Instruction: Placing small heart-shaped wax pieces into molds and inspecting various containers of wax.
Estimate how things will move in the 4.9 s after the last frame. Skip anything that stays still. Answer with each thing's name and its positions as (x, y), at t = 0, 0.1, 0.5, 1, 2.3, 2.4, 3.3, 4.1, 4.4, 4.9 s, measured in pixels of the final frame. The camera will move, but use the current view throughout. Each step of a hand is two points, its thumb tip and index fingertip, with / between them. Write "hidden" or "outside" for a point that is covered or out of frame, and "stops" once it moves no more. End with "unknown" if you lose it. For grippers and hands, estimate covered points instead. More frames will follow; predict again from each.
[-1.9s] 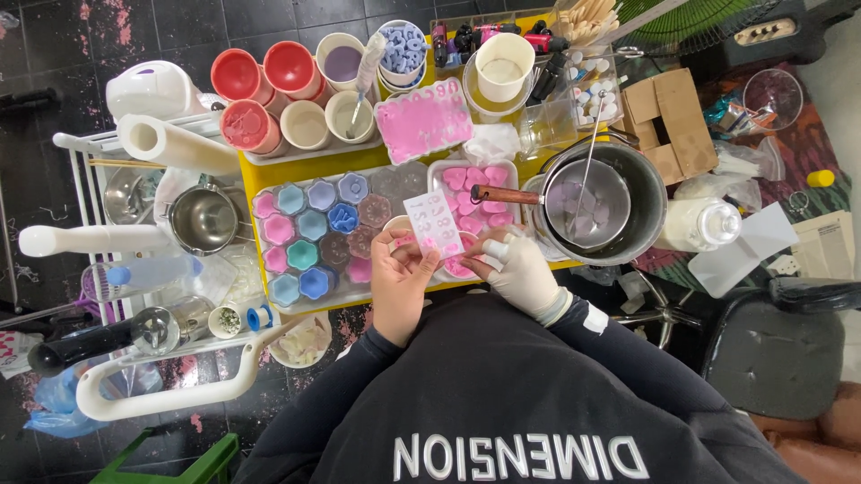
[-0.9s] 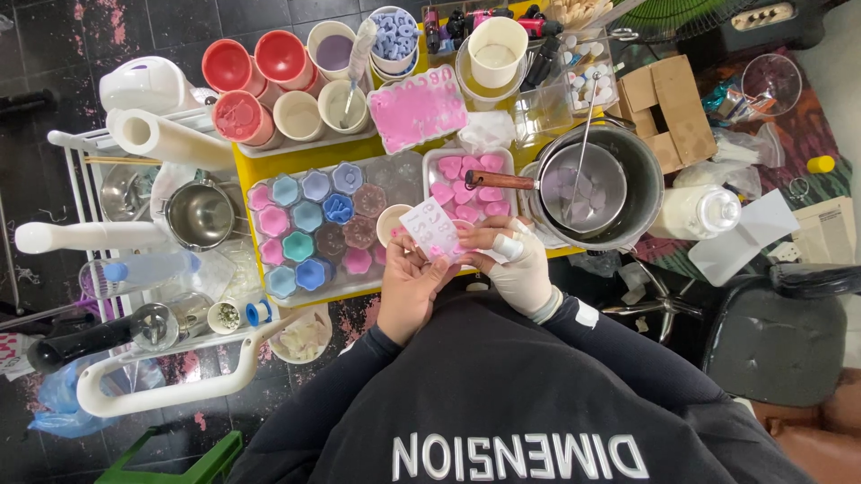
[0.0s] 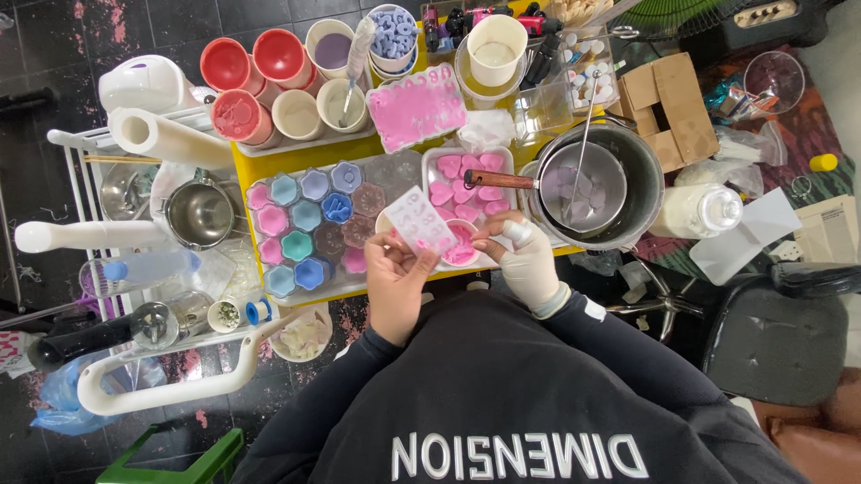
translucent silicone number mold: (420, 223) (411, 222) (414, 223) (415, 223) (414, 222) (414, 222) (415, 222) (425, 222) (445, 229) (454, 240)
left hand: (430, 254)/(404, 243) (423, 250)/(395, 242) (423, 253)/(395, 244) (424, 252)/(400, 243) (426, 251)/(399, 242) (426, 251)/(399, 242) (428, 251)/(400, 240) (430, 251)/(405, 238) (437, 256)/(415, 233) (438, 257)/(419, 217)
right hand: (474, 246)/(478, 240) (465, 248)/(470, 238) (460, 256)/(460, 243) (466, 246)/(463, 231) (462, 253)/(465, 245) (463, 250)/(471, 245) (465, 259)/(474, 253) (458, 259)/(451, 238) (462, 266)/(455, 246) (462, 284)/(454, 261)

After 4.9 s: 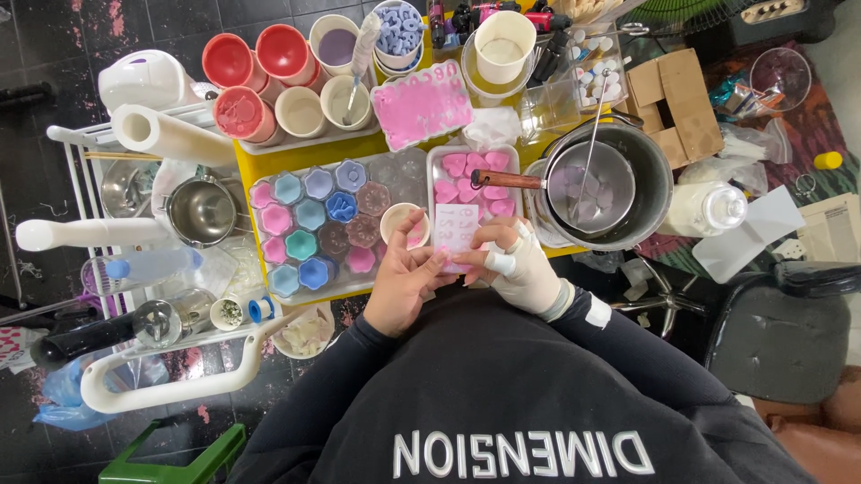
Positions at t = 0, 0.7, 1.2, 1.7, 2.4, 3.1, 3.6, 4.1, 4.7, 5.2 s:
translucent silicone number mold: (456, 237) (458, 238) (455, 237) (446, 234) (403, 219) (431, 228) (460, 229) (476, 221) (473, 218) (472, 209)
small pink wax number: hidden hidden hidden (513, 244) (441, 242) hidden hidden hidden hidden hidden
left hand: (440, 254)/(421, 214) (440, 255)/(431, 219) (441, 253)/(426, 217) (434, 254)/(409, 213) (398, 243)/(371, 207) (425, 256)/(427, 231) (456, 257)/(454, 227) (473, 245)/(470, 225) (472, 242)/(466, 224) (470, 236)/(461, 213)
right hand: (464, 282)/(456, 258) (465, 276)/(468, 267) (473, 275)/(478, 267) (524, 248)/(512, 229) (447, 250)/(446, 230) (469, 251)/(473, 244) (478, 270)/(479, 252) (498, 259)/(493, 237) (491, 253)/(496, 237) (494, 244)/(497, 230)

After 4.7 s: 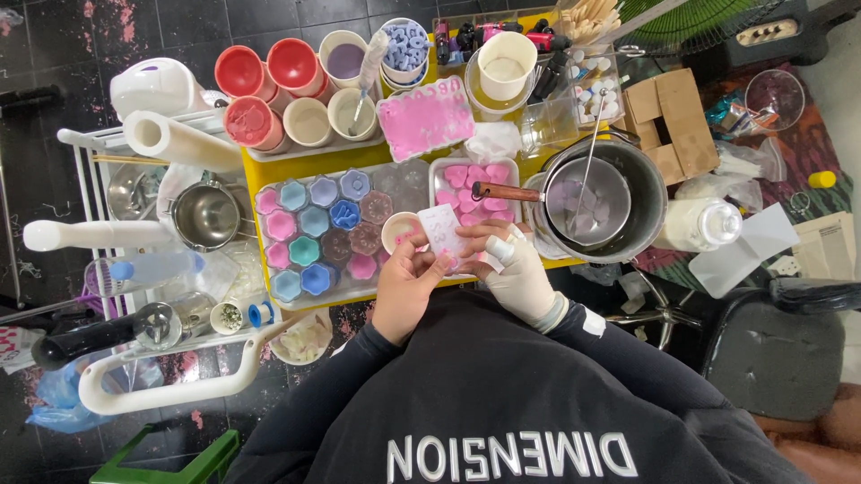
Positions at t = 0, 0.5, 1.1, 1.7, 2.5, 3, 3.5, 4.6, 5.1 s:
translucent silicone number mold: (445, 235) (445, 227) (449, 225) (432, 213) (432, 218) (453, 223) (454, 228) (468, 258) (487, 252)
left hand: (444, 259)/(440, 241) (444, 252)/(436, 230) (443, 249)/(433, 226) (432, 240)/(421, 217) (433, 243)/(422, 222) (452, 257)/(439, 225) (454, 268)/(439, 225) (430, 251)/(444, 229) (462, 276)/(453, 239)
right hand: (461, 271)/(466, 255) (464, 261)/(466, 249) (459, 276)/(467, 254) (465, 262)/(469, 252) (469, 251)/(474, 243) (467, 256)/(462, 229) (464, 272)/(462, 239) (478, 251)/(476, 248) (506, 250)/(508, 244)

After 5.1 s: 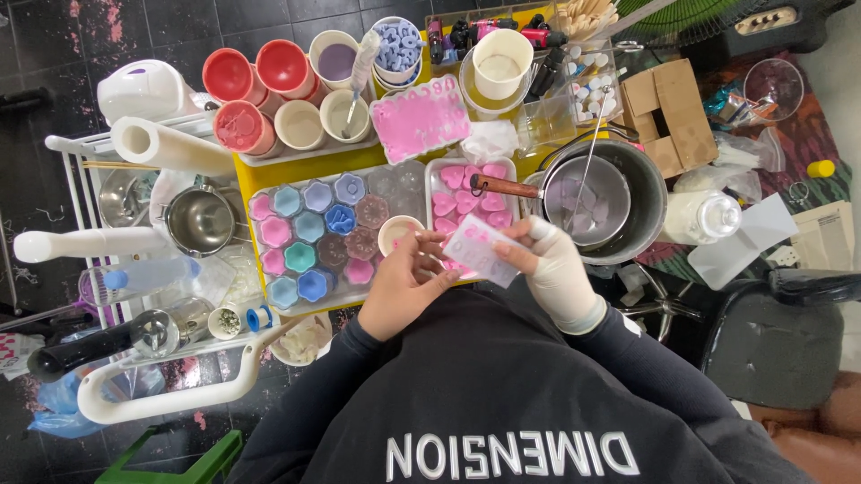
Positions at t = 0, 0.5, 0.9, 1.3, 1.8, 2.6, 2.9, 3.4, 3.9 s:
translucent silicone number mold: (483, 250) (507, 247) stops
left hand: (458, 275)/(448, 238) (456, 261)/(461, 255) (456, 257)/(458, 253) (456, 256)/(458, 250) (465, 261)/(462, 254) (465, 265)/(463, 256) (457, 252)/(469, 225) (467, 263)/(465, 233) (460, 258)/(459, 245)
right hand: (501, 248)/(503, 241) (519, 245)/(522, 237) stops

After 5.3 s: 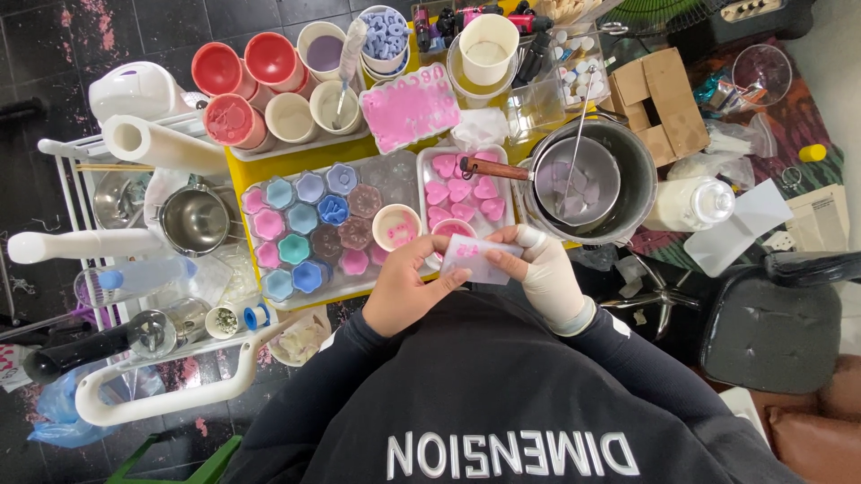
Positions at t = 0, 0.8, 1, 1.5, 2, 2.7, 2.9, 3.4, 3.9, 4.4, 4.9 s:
translucent silicone number mold: (479, 261) (479, 280) (486, 284) (492, 284) (493, 287) (493, 292) (493, 292) (496, 291) (489, 290) (479, 299) (480, 299)
left hand: (466, 272)/(462, 253) (462, 278)/(453, 237) (465, 283)/(469, 249) (466, 278)/(482, 257) (464, 283)/(478, 265) (471, 301)/(473, 272) (469, 298)/(476, 275) (464, 291)/(476, 276) (456, 282)/(472, 266) (465, 296)/(467, 272) (469, 297)/(464, 274)
right hand: (492, 254)/(488, 243) (489, 258)/(483, 263) (489, 259)/(482, 265) (491, 259)/(480, 266) (488, 261)/(473, 270) (483, 269)/(472, 280) (483, 269)/(469, 277) (485, 267)/(473, 278) (478, 266)/(466, 273) (476, 273)/(464, 279) (476, 273)/(466, 284)

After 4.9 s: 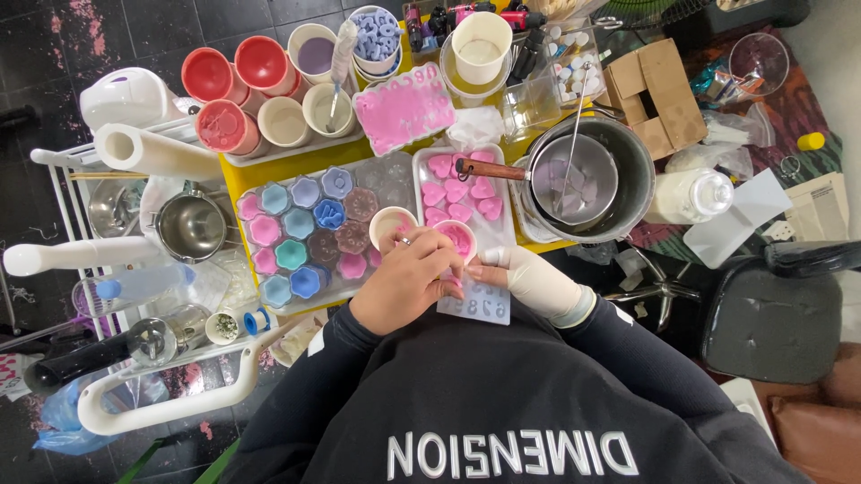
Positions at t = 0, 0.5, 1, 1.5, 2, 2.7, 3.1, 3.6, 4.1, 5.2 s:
translucent silicone number mold: (475, 298) (469, 292) (459, 279) (422, 249) (318, 243) (324, 233) stops
small pink wax number: hidden (446, 280) (399, 272) (388, 263) (315, 280) (352, 259) (435, 245) (426, 246) (429, 251) (453, 262)
left hand: (463, 296)/(458, 274) (456, 289)/(443, 271) (393, 272)/(395, 259) (372, 268)/(390, 256) (301, 288)/(315, 277) (336, 265)/(350, 254) (421, 243)/(434, 242) (417, 247)/(430, 245) (421, 252)/(432, 246) (442, 263)/(452, 247)
right hand: (471, 272)/(461, 283) (473, 270)/(466, 278) (464, 259)/(460, 266) (433, 236)/(429, 240) (321, 234)/(327, 229) (345, 207)/(356, 201) (448, 260)/(453, 229) (455, 247)/(455, 237) (450, 241)/(454, 239) (455, 271)/(462, 266)

